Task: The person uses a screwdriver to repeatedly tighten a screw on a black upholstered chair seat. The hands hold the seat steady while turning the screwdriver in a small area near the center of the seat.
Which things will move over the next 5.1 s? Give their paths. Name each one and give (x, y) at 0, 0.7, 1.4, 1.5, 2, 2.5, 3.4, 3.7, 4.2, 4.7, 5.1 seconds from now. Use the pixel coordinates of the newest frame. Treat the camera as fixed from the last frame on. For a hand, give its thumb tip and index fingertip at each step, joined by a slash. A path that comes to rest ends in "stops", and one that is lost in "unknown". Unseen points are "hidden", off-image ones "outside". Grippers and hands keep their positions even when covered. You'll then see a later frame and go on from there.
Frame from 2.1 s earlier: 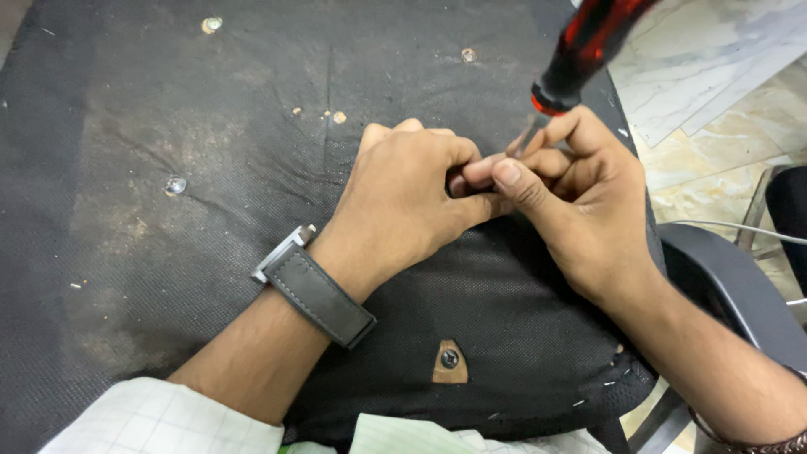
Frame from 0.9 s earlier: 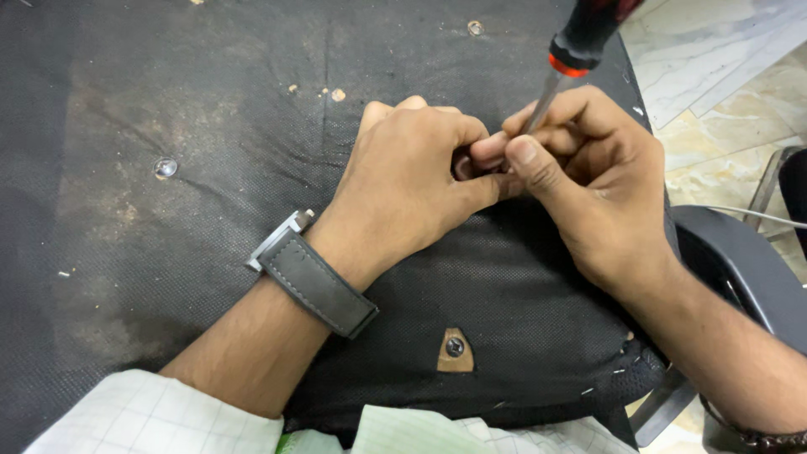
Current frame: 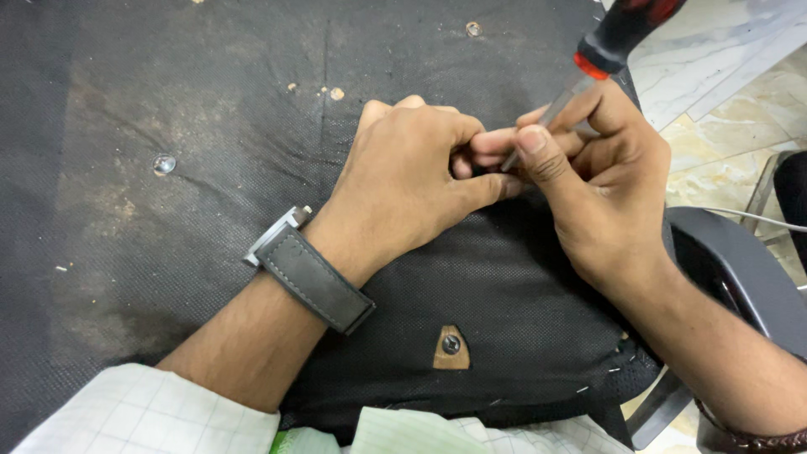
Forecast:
red and black screwdriver: (594, 63) (585, 65) (572, 64) (567, 57) (555, 64) (570, 62) (567, 66) (556, 59) (566, 62) (576, 70) (593, 74)
right hand: (532, 134)/(542, 136) (538, 135)/(524, 133) (528, 140)/(515, 134) (512, 135)/(526, 121) (516, 146)/(512, 136) (526, 140)/(515, 145) (513, 140)/(518, 132) (512, 140)/(527, 122) (518, 137)/(521, 134) (520, 146)/(529, 131) (522, 138)/(530, 98)

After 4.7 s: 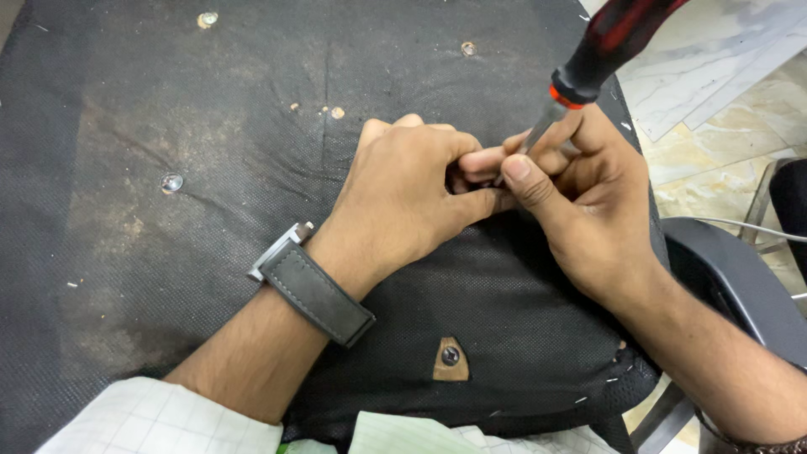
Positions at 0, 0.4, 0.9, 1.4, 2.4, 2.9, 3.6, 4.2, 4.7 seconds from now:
red and black screwdriver: (569, 93) (585, 97) (562, 103) (581, 92) (548, 85) (570, 90) (552, 95) (553, 92) (532, 87)
right hand: (516, 164)/(525, 150) (518, 157)/(526, 118) (516, 154)/(506, 156) (523, 152)/(528, 155) (504, 160)/(503, 148) (518, 164)/(519, 161) (512, 159)/(501, 162) (513, 161)/(511, 155) (512, 164)/(512, 137)

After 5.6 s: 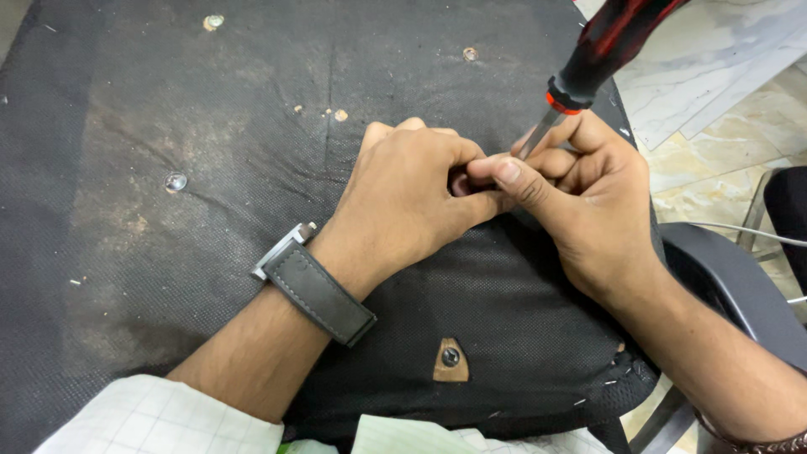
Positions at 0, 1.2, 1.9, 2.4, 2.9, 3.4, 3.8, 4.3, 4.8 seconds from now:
red and black screwdriver: (565, 100) (551, 97) (551, 82) (558, 92) (566, 87) (575, 100) (558, 84) (540, 118) (552, 111)
right hand: (511, 164)/(519, 155) (515, 163)/(498, 154) (514, 160)/(497, 147) (513, 160)/(505, 153) (521, 154)/(508, 163) (517, 161)/(512, 163) (514, 162)/(497, 146) (503, 174)/(489, 154) (517, 170)/(505, 159)

